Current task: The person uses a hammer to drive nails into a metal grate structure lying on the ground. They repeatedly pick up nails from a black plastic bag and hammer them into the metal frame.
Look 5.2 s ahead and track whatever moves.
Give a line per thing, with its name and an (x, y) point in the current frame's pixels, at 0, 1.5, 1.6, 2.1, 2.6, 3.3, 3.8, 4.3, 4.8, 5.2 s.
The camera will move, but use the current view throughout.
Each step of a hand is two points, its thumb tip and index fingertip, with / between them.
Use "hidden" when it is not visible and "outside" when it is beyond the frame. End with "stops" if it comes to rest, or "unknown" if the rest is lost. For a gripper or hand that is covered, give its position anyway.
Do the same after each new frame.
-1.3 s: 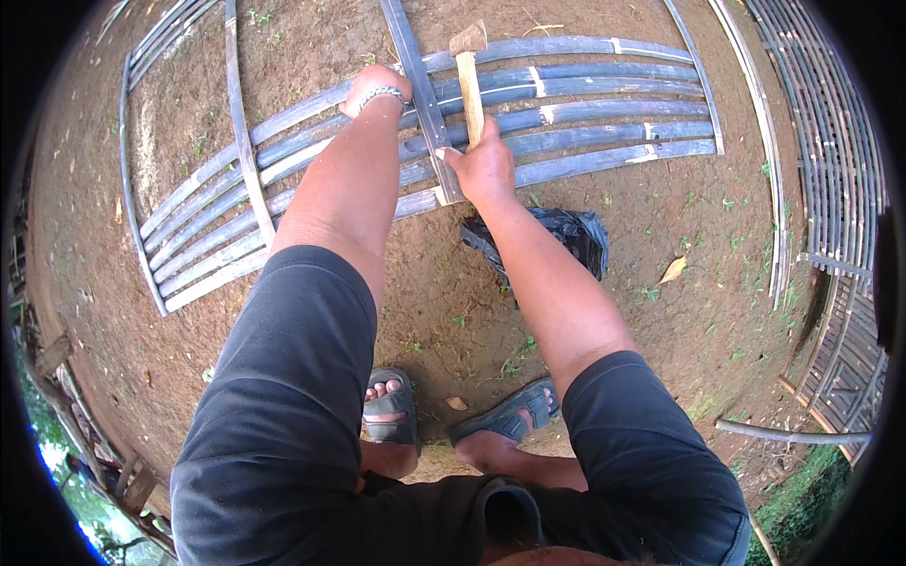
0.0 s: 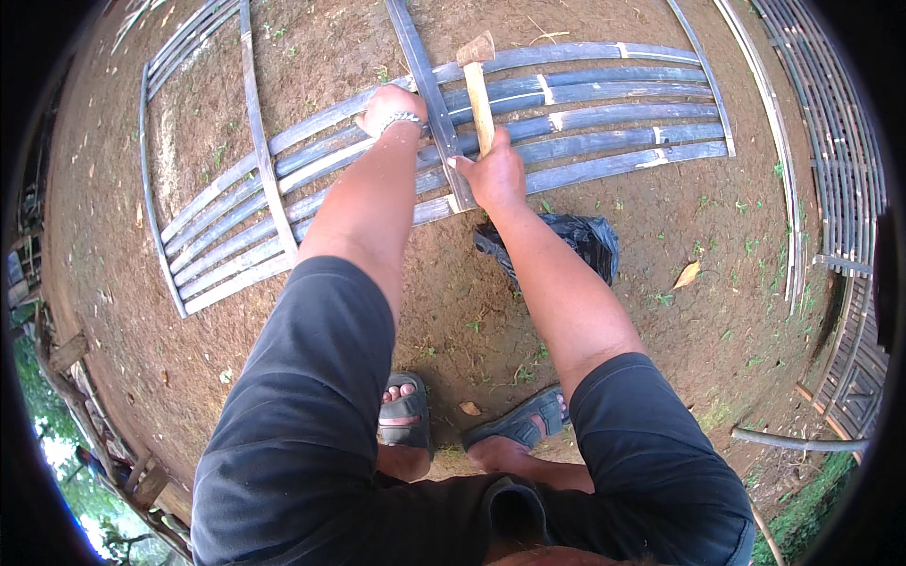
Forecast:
long blue-gray bamboo slat: (446, 72) (412, 84) (411, 83) (412, 83) (416, 81) (414, 80) (414, 81) (411, 83) (404, 86) (404, 86)
small metal nail: hidden hidden hidden hidden hidden hidden hidden hidden (367, 189) (405, 194)
left hand: (407, 101)/(401, 103) (384, 111)/(386, 108) (379, 110)/(380, 107) (383, 102)/(382, 102) (386, 103)/(385, 103) (387, 104)/(387, 104) (385, 106)/(385, 105) (379, 108)/(381, 102) (367, 181)/(369, 181) (406, 195)/(409, 189)

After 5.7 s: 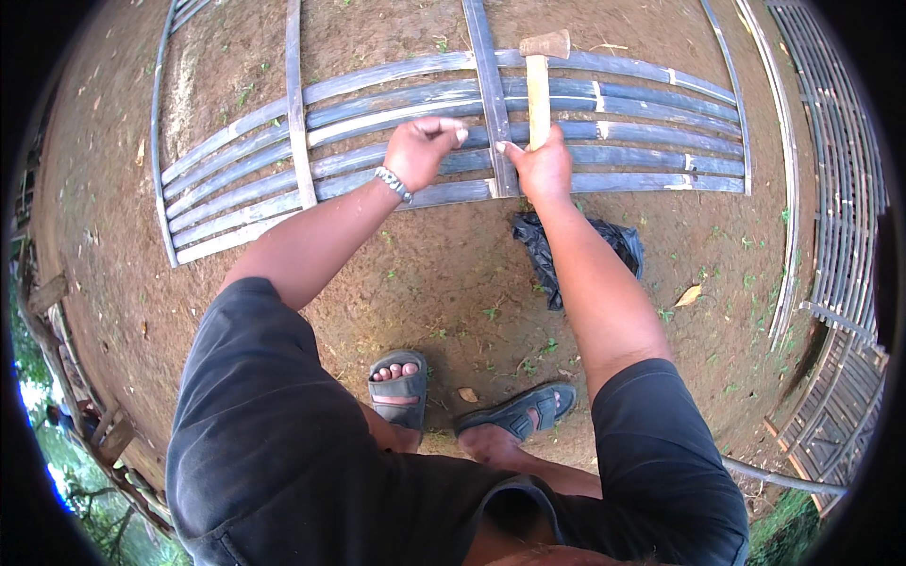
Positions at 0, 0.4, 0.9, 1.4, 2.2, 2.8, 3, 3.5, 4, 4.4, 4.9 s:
wooden-handled hatchet hammer: (538, 82) (536, 82) (534, 85) (535, 84) (520, 101) (519, 98) (540, 88) (533, 95) (522, 95) (530, 89) (579, 79)
small metal nail: (462, 130) (479, 76) (479, 79) (490, 83) (492, 85) (492, 88) (492, 84) hidden hidden hidden hidden
left hand: (463, 133)/(465, 130) (481, 77)/(475, 74) (479, 80)/(472, 78) (486, 85)/(478, 83) (489, 87)/(484, 87) (488, 88)/(483, 88) (490, 87)/(483, 85) (484, 98)/(445, 80) (483, 96)/(445, 78) unknown
right hand: (500, 148)/(540, 135) (498, 148)/(539, 135) (498, 148)/(539, 136) (513, 144)/(546, 129) (538, 165)/(545, 133) (541, 161)/(551, 131) (551, 158)/(564, 128) (553, 160)/(559, 126) (565, 150)/(562, 115) (565, 145)/(568, 116) (567, 142)/(576, 113)

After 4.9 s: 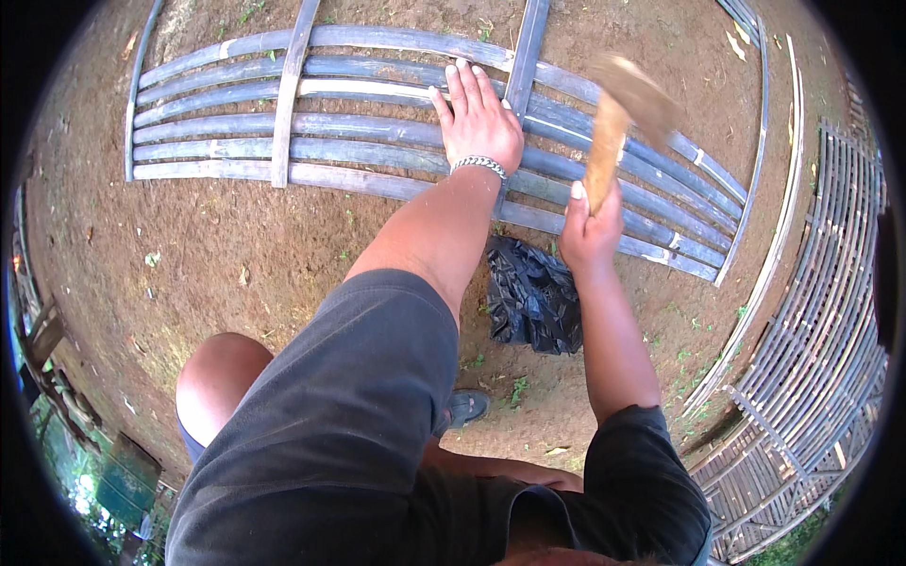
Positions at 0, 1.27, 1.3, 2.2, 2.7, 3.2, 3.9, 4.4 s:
wooden-handled hatchet hammer: (613, 130) (622, 103) (583, 107) (628, 104) (674, 198) (619, 342) (605, 312) (715, 271)
right hand: (571, 186)/(593, 160) (587, 171)/(597, 159) (580, 177)/(591, 164) (579, 167)/(589, 155) (623, 246)/(630, 243) (577, 379)/(579, 381) (557, 356)/(568, 351) (624, 304)/(638, 306)

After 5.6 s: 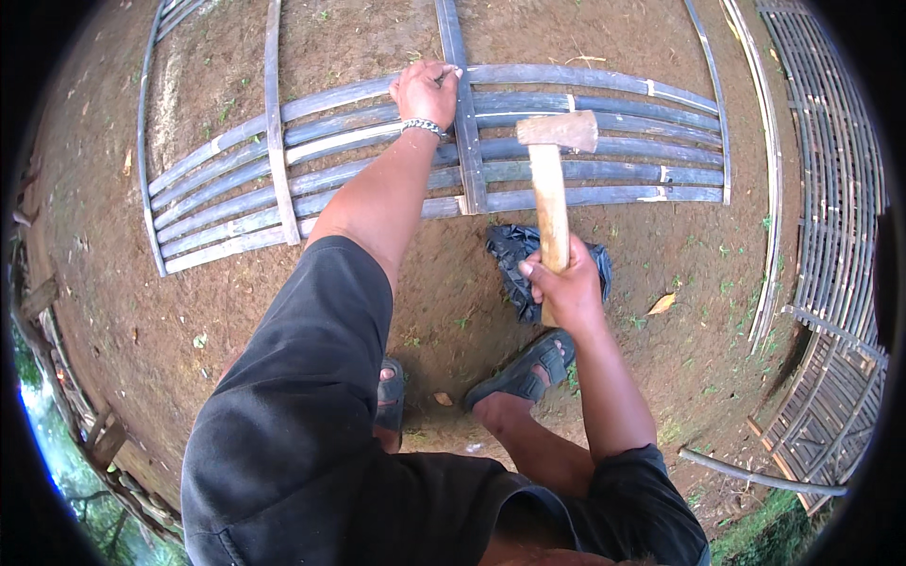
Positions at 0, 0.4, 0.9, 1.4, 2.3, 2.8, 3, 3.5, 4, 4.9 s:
wooden-handled hatchet hammer: (548, 180) (517, 170) (494, 90) (493, 94) (508, 85) (520, 88) (518, 100) (511, 80) (504, 88) (492, 97)
left hand: (458, 75)/(451, 74) (459, 79)/(455, 77) (461, 77)/(459, 77) (459, 81)/(459, 80) (460, 81)/(458, 82) (460, 83)/(435, 61) (465, 98)/(427, 68) unknown
right hand: (522, 264)/(537, 252) (501, 251)/(512, 233) (511, 155)/(521, 127) (517, 152)/(527, 128) (515, 147)/(526, 119) (527, 159)/(540, 129) (523, 170)/(536, 140) (514, 143)/(527, 114) (520, 147)/(532, 118) (516, 153)/(528, 126)

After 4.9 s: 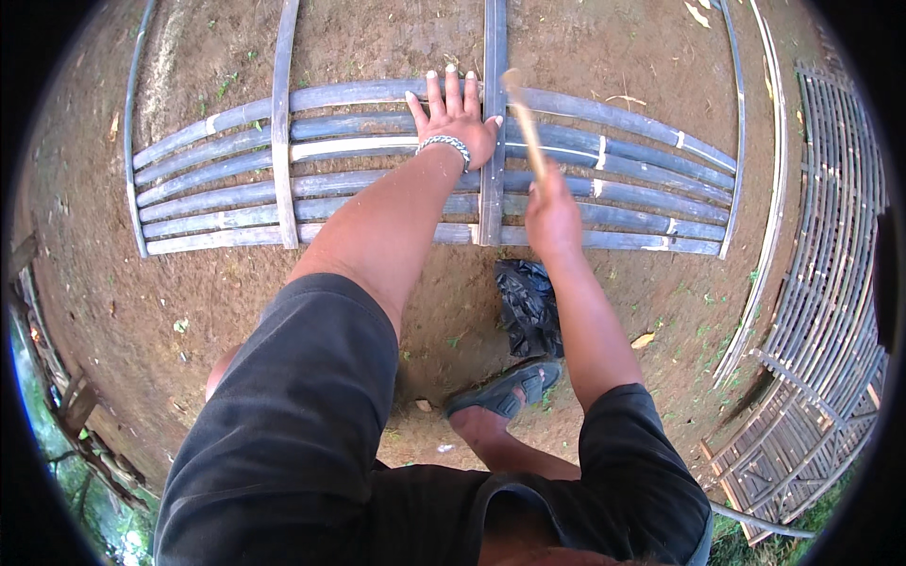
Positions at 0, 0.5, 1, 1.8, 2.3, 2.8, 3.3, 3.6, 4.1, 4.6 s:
wooden-handled hatchet hammer: (524, 120) (585, 137) (543, 155) (539, 141) (537, 135) (544, 113) (646, 114) (580, 92) (667, 146) (531, 116)
right hand: (537, 185)/(555, 158) (551, 178)/(569, 153) (564, 202)/(569, 177) (604, 131)/(595, 124) (602, 129)/(591, 117) (554, 184)/(564, 162) (569, 170)/(586, 149) (558, 174)/(575, 150) (562, 172)/(579, 154) (529, 185)/(545, 170)

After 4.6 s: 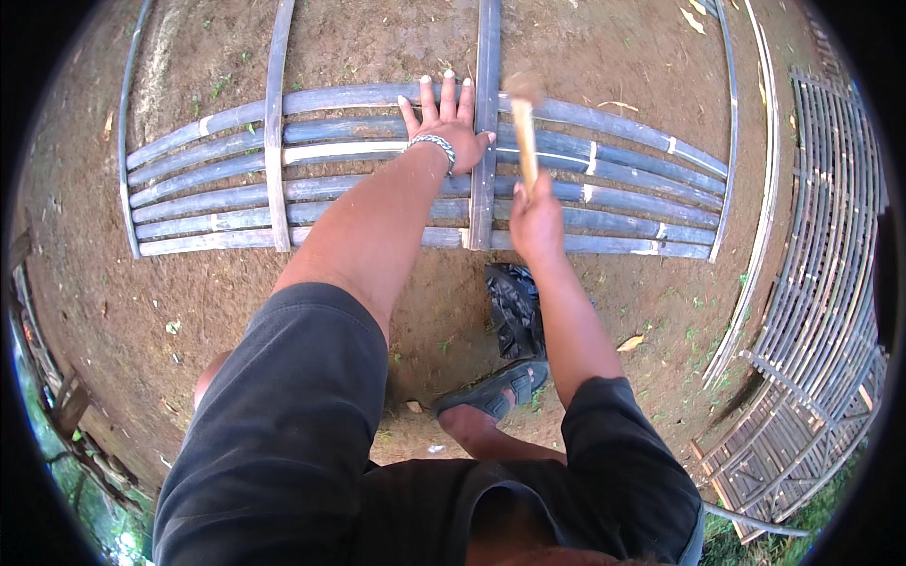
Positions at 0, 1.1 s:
wooden-handled hatchet hammer: (524, 125) (647, 360)
right hand: (521, 193)/(536, 178) (632, 399)/(643, 389)

